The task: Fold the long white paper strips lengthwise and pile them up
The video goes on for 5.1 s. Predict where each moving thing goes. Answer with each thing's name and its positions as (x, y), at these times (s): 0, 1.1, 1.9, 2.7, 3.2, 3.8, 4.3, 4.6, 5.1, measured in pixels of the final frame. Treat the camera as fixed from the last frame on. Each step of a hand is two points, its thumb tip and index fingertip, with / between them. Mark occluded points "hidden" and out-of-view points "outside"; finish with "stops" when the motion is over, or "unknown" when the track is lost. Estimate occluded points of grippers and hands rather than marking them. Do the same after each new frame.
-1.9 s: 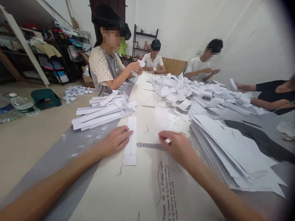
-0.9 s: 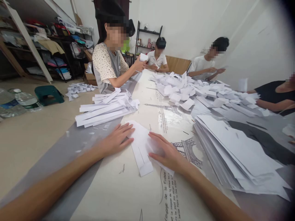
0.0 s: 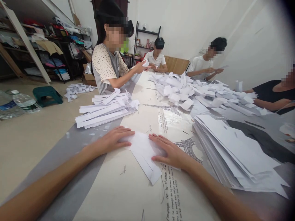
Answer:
long white paper strip: (147, 147) (145, 147) (148, 147) (150, 151) (150, 148) (133, 152) (145, 140) stops
left hand: (130, 144)/(134, 134) (128, 143)/(134, 135) (127, 141)/(134, 140) (136, 147)/(139, 145) unknown
right hand: (153, 159)/(149, 136) (159, 158)/(152, 140) (164, 151)/(156, 143) (166, 151)/(162, 153) (165, 147)/(166, 150) (168, 137)/(168, 145) (171, 137)/(171, 143) (169, 145)/(158, 138) (162, 153)/(152, 143)

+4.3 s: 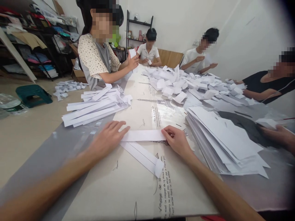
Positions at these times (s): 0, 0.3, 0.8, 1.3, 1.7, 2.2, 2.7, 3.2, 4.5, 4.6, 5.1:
long white paper strip: (137, 136) (134, 136) (136, 137) (137, 139) (140, 139) (144, 134) (143, 140) (144, 140) (146, 141) (147, 141) (142, 145)
left hand: (122, 133)/(128, 131) (124, 142)/(137, 136) (132, 153)/(136, 134) (138, 151)/(140, 136) (129, 146)/(126, 130) (128, 143)/(129, 128) (129, 138)/(132, 131) (130, 137)/(133, 138) (137, 139)/(138, 138) (140, 141)/(138, 136) (139, 136)/(134, 121)
right hand: (163, 130)/(164, 136) (162, 138)/(150, 133) (154, 147)/(144, 138) (145, 149)/(138, 138) (155, 151)/(148, 137) (156, 146)/(152, 140) (157, 151)/(152, 145) (161, 151)/(155, 147) (164, 142)/(166, 148) (163, 144)/(163, 147) (155, 152)/(146, 145)

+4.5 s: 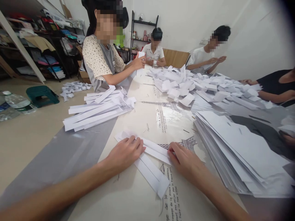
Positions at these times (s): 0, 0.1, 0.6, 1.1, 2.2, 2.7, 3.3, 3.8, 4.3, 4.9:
long white paper strip: (151, 149) (152, 149) (147, 153) (146, 154) (146, 155) (146, 155) (145, 153) (143, 151) (145, 160) (148, 165)
left hand: (141, 147)/(142, 145) (144, 149)/(142, 143) (143, 143)/(138, 126) (143, 142)/(135, 125) (148, 149)/(137, 129) (146, 145)/(138, 126) (137, 133)/(133, 120) (129, 125)/(133, 121) (127, 124)/(132, 121) (135, 143)/(141, 145)
right hand: (171, 151)/(173, 158) (170, 153)/(169, 157) (160, 162)/(150, 153) (161, 164)/(151, 153) (167, 182)/(154, 170) (156, 166)/(157, 173) (144, 152)/(140, 148) (144, 154)/(137, 151) (148, 158)/(140, 160) (147, 156)/(142, 150)

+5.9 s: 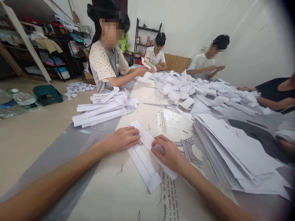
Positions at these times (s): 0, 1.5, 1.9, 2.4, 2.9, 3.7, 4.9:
long white paper strip: (151, 145) (146, 147) (146, 148) (145, 148) (146, 147) (149, 148) (150, 149)
left hand: (140, 141)/(139, 140) (137, 137)/(141, 137) (138, 139)/(139, 138) (136, 139)/(139, 139) (134, 140)/(140, 138) (141, 138)/(138, 134) (139, 139)/(136, 129)
right hand: (154, 149)/(153, 148) (161, 159)/(143, 145) (160, 161)/(143, 144) (157, 157)/(142, 142) (154, 158)/(143, 147) (149, 148)/(140, 142) (160, 161)/(150, 156)

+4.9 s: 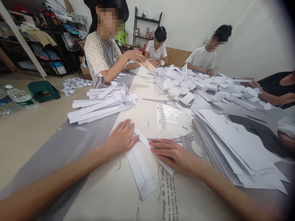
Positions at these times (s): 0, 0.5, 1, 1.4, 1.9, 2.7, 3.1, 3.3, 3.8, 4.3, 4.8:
folded white paper strip with bent end tab: (136, 163) (136, 163) (133, 173) (133, 172) (133, 172) (133, 172) (133, 172) (133, 172) (133, 172) (127, 153) (128, 154)
long white paper strip: (148, 146) (151, 146) (151, 146) (152, 147) (152, 146) (153, 146) (152, 146) (152, 146) (147, 143) (140, 137) (136, 136)
left hand: (138, 136)/(134, 125) (139, 141)/(147, 139) (143, 148)/(151, 143) (143, 149)/(150, 144) (143, 149)/(150, 144) (143, 150)/(150, 143) (143, 150)/(150, 143) (143, 150)/(150, 144) (142, 142)/(143, 134) (129, 128)/(130, 130) (125, 131)/(127, 131)
right hand: (158, 158)/(149, 153) (161, 158)/(155, 155) (166, 161)/(159, 158) (169, 162)/(164, 158) (170, 161)/(168, 161) (180, 173)/(166, 162) (188, 181)/(172, 168) (180, 175)/(170, 166) (153, 150)/(147, 146) (144, 141)/(146, 144) (144, 141)/(141, 139)

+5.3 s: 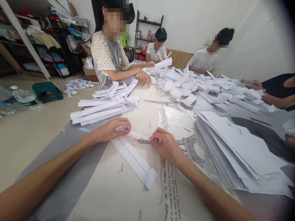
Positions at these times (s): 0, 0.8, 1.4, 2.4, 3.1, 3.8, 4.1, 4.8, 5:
folded white paper strip with bent end tab: (130, 155) (130, 155) (130, 155) (133, 162) (135, 161) (135, 152) (137, 152) (138, 153) (134, 154)
long white paper strip: (139, 136) (139, 137) (140, 136) (144, 137) (152, 136) (156, 140) (153, 142) (152, 152) (147, 161)
left hand: (131, 133)/(128, 134) (129, 136)/(134, 138) (125, 133)/(129, 135) (138, 153)/(140, 137) (138, 142)/(140, 129) (136, 140)/(136, 135) (137, 141)/(140, 135) (141, 144)/(142, 132) (141, 147)/(146, 134)
right hand: (154, 140)/(151, 143) (152, 142)/(147, 144) (151, 142)/(144, 141) (151, 142)/(144, 139) (162, 138)/(157, 142) (164, 142)/(156, 145) (159, 148)/(152, 148) (146, 150)/(144, 149) (148, 141)/(142, 139)

